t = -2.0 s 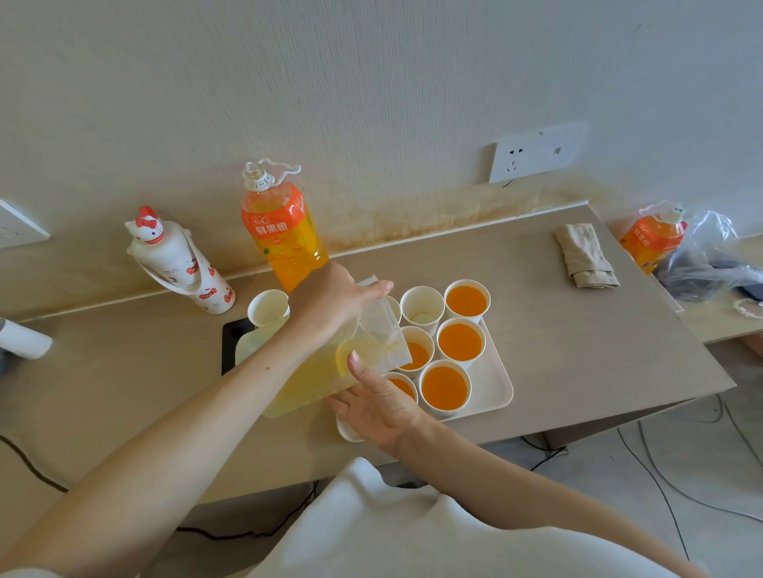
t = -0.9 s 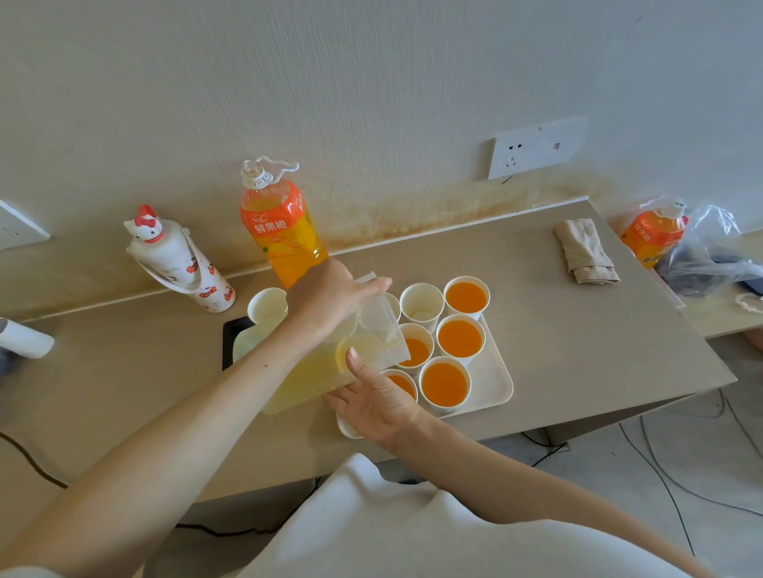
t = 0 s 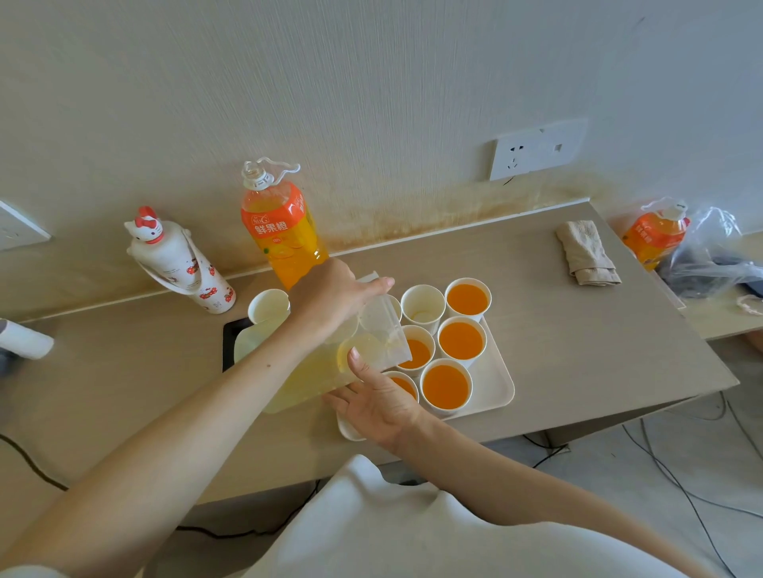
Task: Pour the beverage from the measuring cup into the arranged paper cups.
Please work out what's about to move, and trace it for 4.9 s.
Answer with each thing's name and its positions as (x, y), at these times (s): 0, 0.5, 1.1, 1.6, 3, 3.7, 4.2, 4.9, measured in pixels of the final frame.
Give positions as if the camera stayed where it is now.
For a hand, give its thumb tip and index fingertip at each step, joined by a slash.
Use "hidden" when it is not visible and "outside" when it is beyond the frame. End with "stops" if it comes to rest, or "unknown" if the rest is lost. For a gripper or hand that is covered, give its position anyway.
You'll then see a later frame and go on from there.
translucent plastic measuring cup: (330, 352) (330, 351) (331, 352) (333, 351) (338, 342) (341, 340) (348, 333) (357, 327)
left hand: (391, 277)/(344, 294) (392, 276)/(347, 293) (394, 278)/(349, 294) (398, 277)/(351, 293) (409, 273)/(362, 288) (415, 272)/(368, 286) (428, 273)/(381, 285) (439, 273)/(393, 285)
right hand: (341, 356)/(328, 347) (339, 352)/(327, 345) (342, 358)/(328, 346) (345, 359)/(328, 346) (351, 352)/(332, 340) (353, 347)/(332, 337) (362, 344)/(334, 336) (371, 338)/(344, 329)

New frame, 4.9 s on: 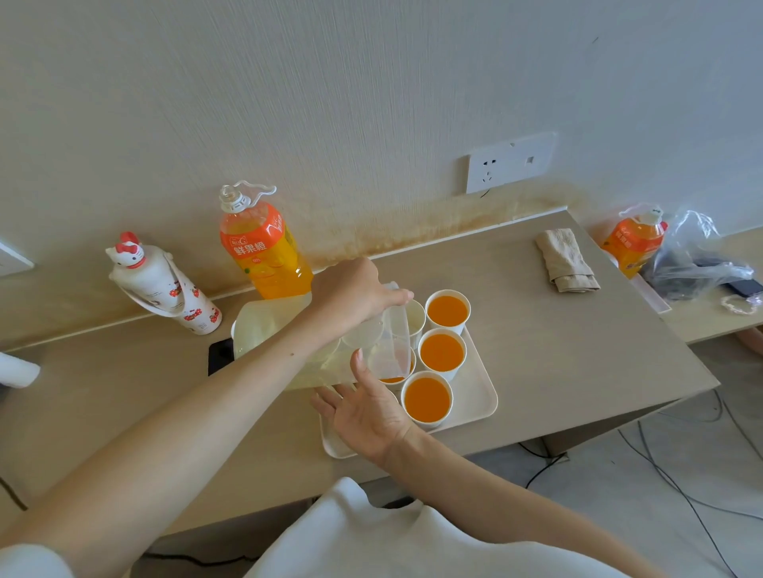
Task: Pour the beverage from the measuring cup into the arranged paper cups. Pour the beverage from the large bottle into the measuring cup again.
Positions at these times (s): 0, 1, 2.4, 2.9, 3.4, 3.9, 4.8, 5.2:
translucent plastic measuring cup: (328, 344) (313, 364) (389, 225) (383, 255) stops
large orange juice bottle: (262, 247) (262, 247) (262, 247) (262, 247) (262, 247) (262, 247) (273, 251) (289, 244)
left hand: (411, 287)/(365, 301) (359, 286)/(320, 306) (341, 191)/(353, 209) (339, 237)/(347, 245) (340, 240)/(339, 241) (296, 265)/(297, 276) (290, 275)/(268, 248) (307, 270)/(281, 245)
right hand: (340, 355)/(320, 346) (314, 372)/(315, 362) (371, 248)/(412, 216) (410, 274)/(411, 245) (424, 268)/(422, 241) (370, 192)/(346, 168) (285, 202)/(297, 203) (301, 189)/(315, 197)

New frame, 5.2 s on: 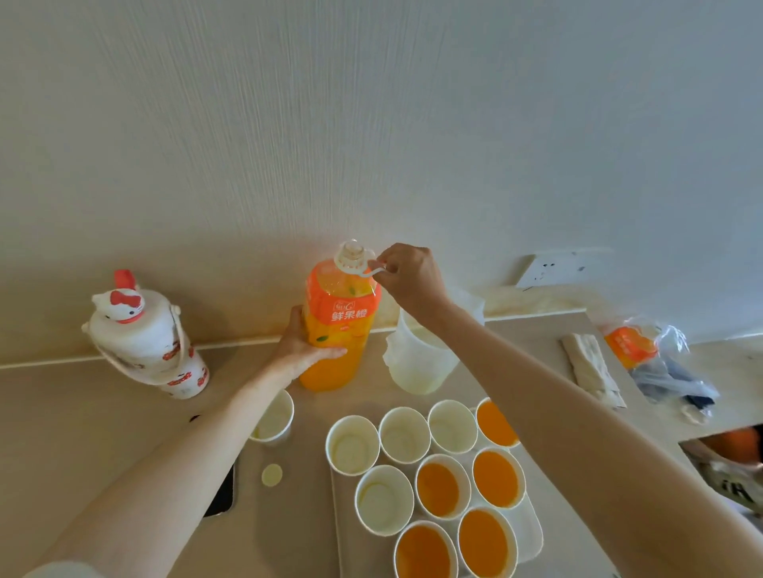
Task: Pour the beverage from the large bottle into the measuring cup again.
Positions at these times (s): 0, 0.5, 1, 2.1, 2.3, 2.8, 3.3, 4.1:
large orange juice bottle: (337, 321) (345, 308) (333, 336) (315, 356) stops
left hand: (352, 354)/(317, 311) (359, 335)/(318, 292) (361, 359)/(322, 276) (322, 379)/(321, 292) stops
right hand: (373, 264)/(384, 275) (410, 239)/(421, 265) (384, 289)/(390, 272) (357, 324)/(396, 292) (359, 322)/(397, 292) stops

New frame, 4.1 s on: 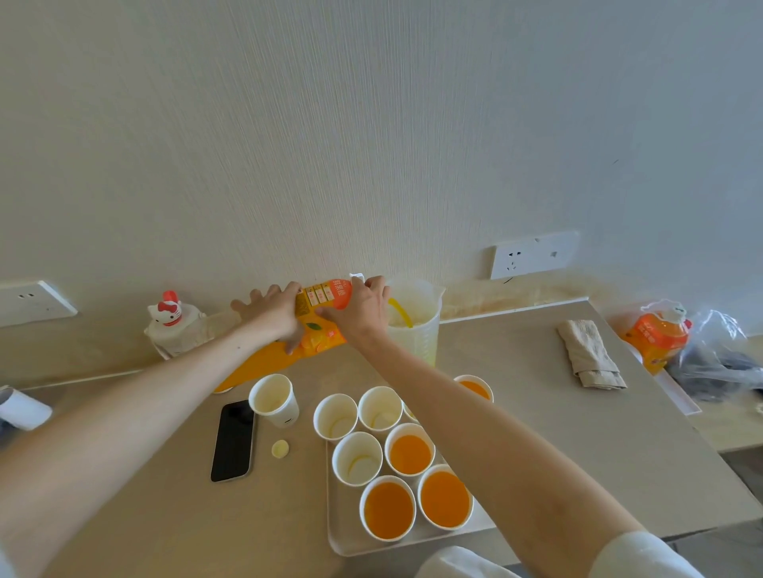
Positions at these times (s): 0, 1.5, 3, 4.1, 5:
right hand: (316, 306)/(352, 279) (310, 310)/(337, 291) (305, 312)/(335, 297) stops

